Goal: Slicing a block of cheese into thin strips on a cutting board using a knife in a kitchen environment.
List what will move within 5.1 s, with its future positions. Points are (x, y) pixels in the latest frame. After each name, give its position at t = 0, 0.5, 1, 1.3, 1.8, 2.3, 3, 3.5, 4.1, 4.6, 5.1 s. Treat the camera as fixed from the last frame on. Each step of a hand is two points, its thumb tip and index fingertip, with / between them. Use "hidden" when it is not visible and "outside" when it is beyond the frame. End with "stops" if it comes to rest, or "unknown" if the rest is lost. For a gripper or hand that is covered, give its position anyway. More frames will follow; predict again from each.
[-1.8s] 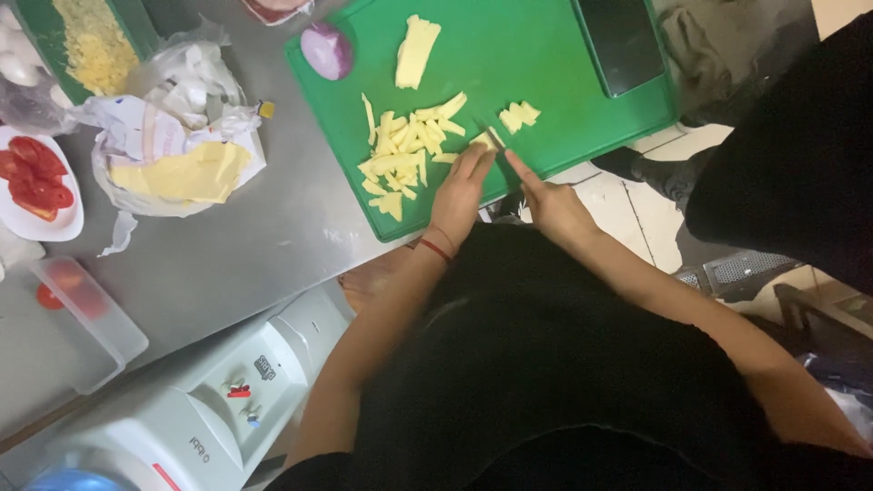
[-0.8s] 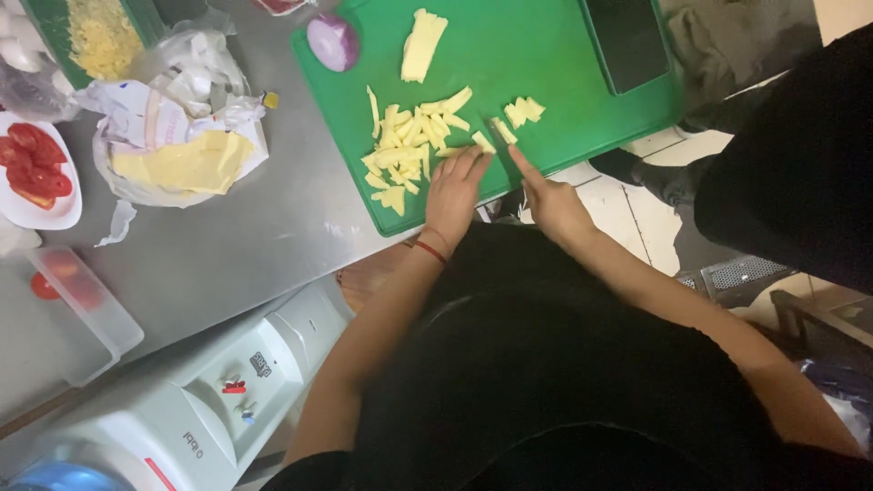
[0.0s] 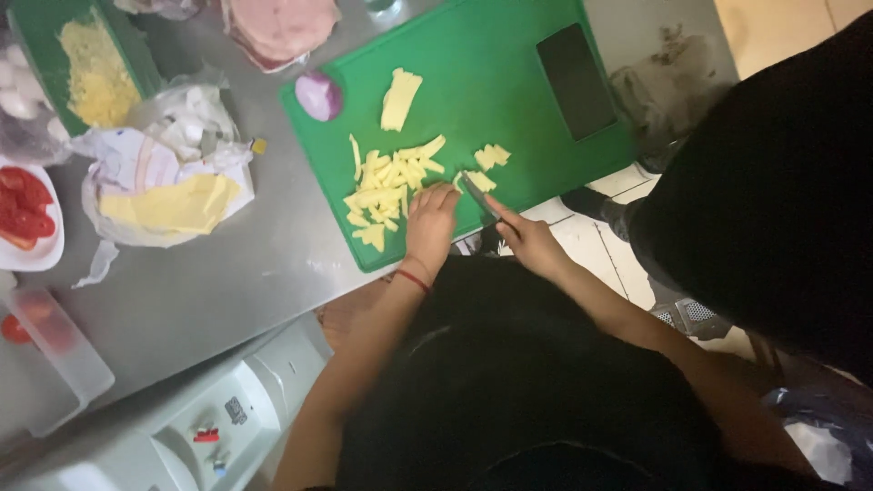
small kitchen knife: (482, 199) (488, 197) (497, 192) (537, 169) (554, 167) (480, 195) (567, 177) (519, 168) (513, 164) (518, 169) (499, 151)
long slab of yellow cheese: (400, 100) (400, 100) (400, 100) (400, 100) (400, 100) (400, 100) (478, 127) (494, 152) (493, 151) (487, 163) (483, 157)
small bunch of cheese strips: (491, 157) (491, 157) (491, 157) (491, 157) (463, 162) (437, 182) hidden hidden hidden hidden hidden
left hand: (451, 207)/(458, 193) (471, 193)/(479, 182) (447, 170)/(451, 161) (472, 175)/(485, 140) (462, 172)/(466, 161) (421, 179)/(404, 134) (473, 150)/(469, 115) (483, 184)/(499, 162) (481, 183)/(497, 165) (477, 190)/(493, 172) (473, 187)/(488, 171)
right hand: (502, 228)/(488, 199) (507, 217)/(492, 196) (525, 216)/(514, 193) (548, 198)/(551, 179) (562, 195)/(569, 179) (493, 216)/(491, 204) (561, 205)/(572, 180) (541, 207)/(525, 177) (536, 203)/(520, 171) (536, 201)/(523, 170) (521, 176)/(507, 149)

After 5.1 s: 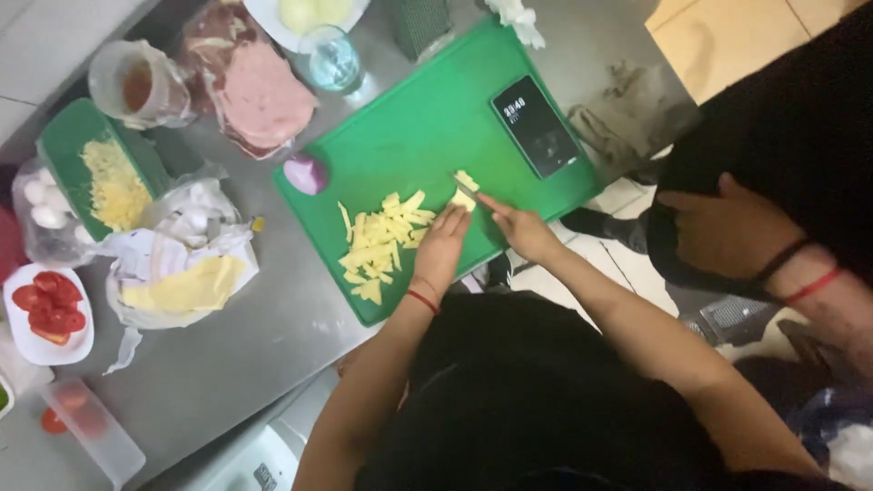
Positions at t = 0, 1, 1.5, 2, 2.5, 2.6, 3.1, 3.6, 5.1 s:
small kitchen knife: (473, 195) (477, 203) (479, 215) (473, 201) (468, 208) (473, 206) (481, 215) (479, 200) (471, 217)
right hand: (498, 215)/(481, 192) (505, 240)/(485, 210) (506, 248)/(486, 221) (500, 237)/(482, 208) (496, 238)/(475, 213) (497, 237)/(481, 209) (504, 249)/(487, 220) (497, 236)/(482, 207) (496, 251)/(477, 222)

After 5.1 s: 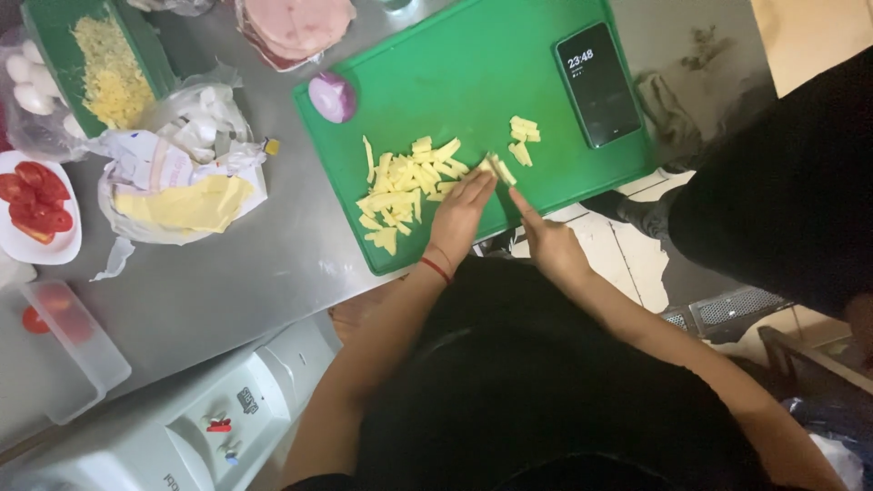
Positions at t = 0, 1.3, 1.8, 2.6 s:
right hand: (525, 224)/(512, 190) (532, 225)/(509, 192) (528, 217)/(512, 184) (526, 202)/(508, 187)

